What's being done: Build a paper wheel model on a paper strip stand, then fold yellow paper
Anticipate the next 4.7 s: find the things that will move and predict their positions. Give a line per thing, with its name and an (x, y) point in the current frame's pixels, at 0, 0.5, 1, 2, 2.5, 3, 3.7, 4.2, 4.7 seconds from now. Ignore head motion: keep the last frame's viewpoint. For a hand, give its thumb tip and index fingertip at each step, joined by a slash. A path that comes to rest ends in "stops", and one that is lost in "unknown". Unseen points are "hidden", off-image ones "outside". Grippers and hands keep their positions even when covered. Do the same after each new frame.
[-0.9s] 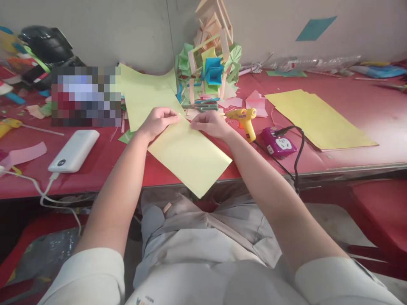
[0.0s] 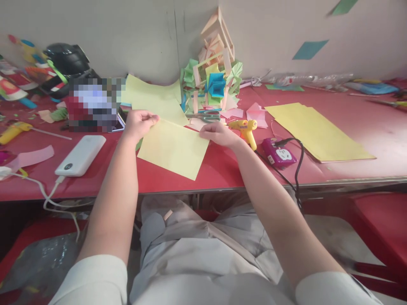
pale yellow paper sheet: (174, 148) (182, 152) (186, 157) (180, 155) (185, 159) (177, 153) (181, 154) (183, 150) (188, 142)
left hand: (160, 116)/(157, 117) (176, 126)/(177, 124) (191, 132)/(190, 135) (180, 133)/(180, 136) (187, 136)/(189, 139) (175, 132)/(178, 134) (187, 132)/(188, 133) (176, 130)/(176, 133) (158, 129)/(158, 130)
right hand: (199, 134)/(202, 139) (199, 129)/(204, 134) (197, 128)/(201, 133) (198, 128)/(199, 132) (196, 138)/(195, 139) (202, 135)/(202, 137) (194, 132)/(192, 136) (201, 127)/(198, 132) (210, 123)/(207, 126)

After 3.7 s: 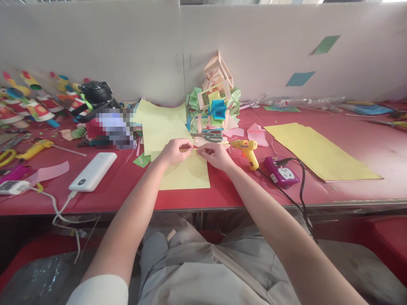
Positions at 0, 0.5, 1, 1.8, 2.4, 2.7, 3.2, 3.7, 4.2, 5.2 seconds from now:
pale yellow paper sheet: (186, 171) (187, 167) (193, 160) (192, 154) (192, 146) (199, 154) (191, 165) (187, 166) (188, 170) (188, 170)
left hand: (192, 150)/(193, 151) (181, 149)/(181, 151) (165, 147)/(165, 148) (182, 138)/(182, 140) (175, 137)/(173, 139) (193, 146)/(191, 138) (188, 136)/(198, 149) (161, 155)/(161, 142) (185, 154)/(191, 153) (185, 154)/(187, 148)
right hand: (198, 151)/(197, 154) (205, 147)/(202, 150) (214, 143)/(210, 145) (209, 138)/(210, 140) (211, 138)/(213, 142) (214, 134)/(211, 140) (206, 137)/(203, 145) (216, 143)/(216, 141) (216, 150)/(216, 152) (217, 154)/(217, 153)

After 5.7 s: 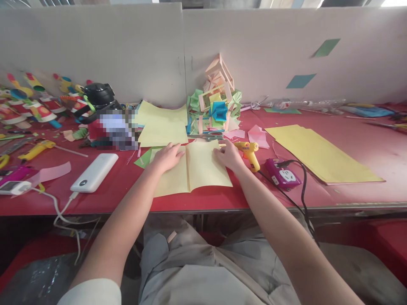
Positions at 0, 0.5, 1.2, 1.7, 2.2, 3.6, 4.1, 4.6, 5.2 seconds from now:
pale yellow paper sheet: (188, 168) (184, 167) (183, 166) (182, 164) (180, 162) (165, 163) stops
left hand: (183, 152)/(181, 145) (180, 156)/(181, 148) (180, 156)/(181, 149) (178, 153)/(180, 147) (181, 152)/(181, 144) (178, 149)/(178, 150) (177, 149)/(177, 150) stops
right hand: (215, 149)/(218, 144) (217, 152)/(217, 145) (217, 155)/(215, 151) (213, 148)/(219, 148) (215, 155)/(217, 150) (209, 155)/(217, 147) (212, 155)/(217, 148) (217, 154)/(217, 150) (207, 156)/(211, 145)

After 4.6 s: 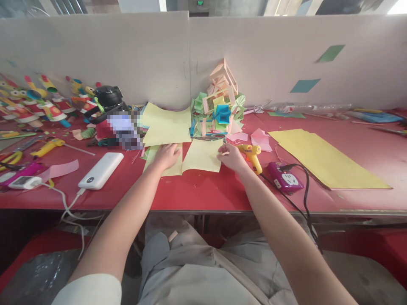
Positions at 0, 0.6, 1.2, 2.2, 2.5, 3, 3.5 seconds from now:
pale yellow paper sheet: (167, 162) (167, 161) (166, 161) (166, 161) (166, 163) (171, 166) (167, 176)
pale yellow half sheet: (203, 156) (203, 156) (204, 156) (208, 160) (208, 160) (209, 163) (209, 165)
left hand: (180, 149)/(179, 148) (178, 148)/(178, 148) (177, 148)/(178, 148) (177, 148)/(178, 147) (179, 150)/(178, 146) (173, 148)/(177, 145) (169, 146)/(172, 133)
right hand: (219, 156)/(220, 152) (210, 158)/(214, 147) (213, 161)/(212, 148) (220, 162)/(214, 148) (220, 161)/(213, 147) (216, 156)/(215, 148) (217, 153)/(216, 147)

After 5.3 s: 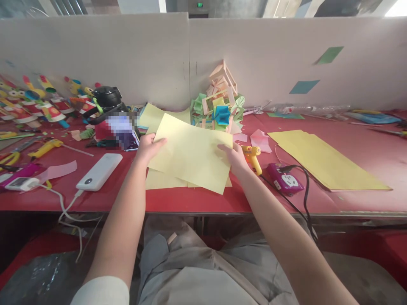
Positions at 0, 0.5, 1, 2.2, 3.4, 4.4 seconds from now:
pale yellow paper sheet: (191, 153) (204, 161) (204, 158) (205, 161) (207, 155) (206, 164)
left hand: (167, 140)/(164, 138) (188, 151)/(188, 142) (191, 155)/(194, 143) (155, 132)/(163, 135) (200, 151)/(190, 137) (197, 153)/(190, 144)

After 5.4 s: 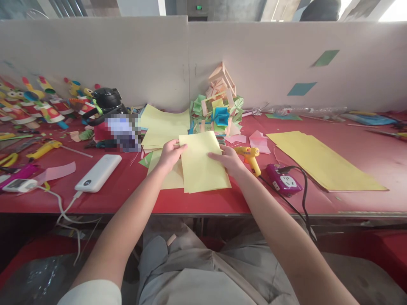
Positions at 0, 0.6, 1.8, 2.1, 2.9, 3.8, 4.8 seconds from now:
right hand: (207, 154)/(210, 148) (207, 153)/(208, 149) (208, 152)/(209, 147) (208, 152)/(209, 148) (209, 151)/(210, 148) (208, 151)/(210, 148) (213, 144)/(215, 148)

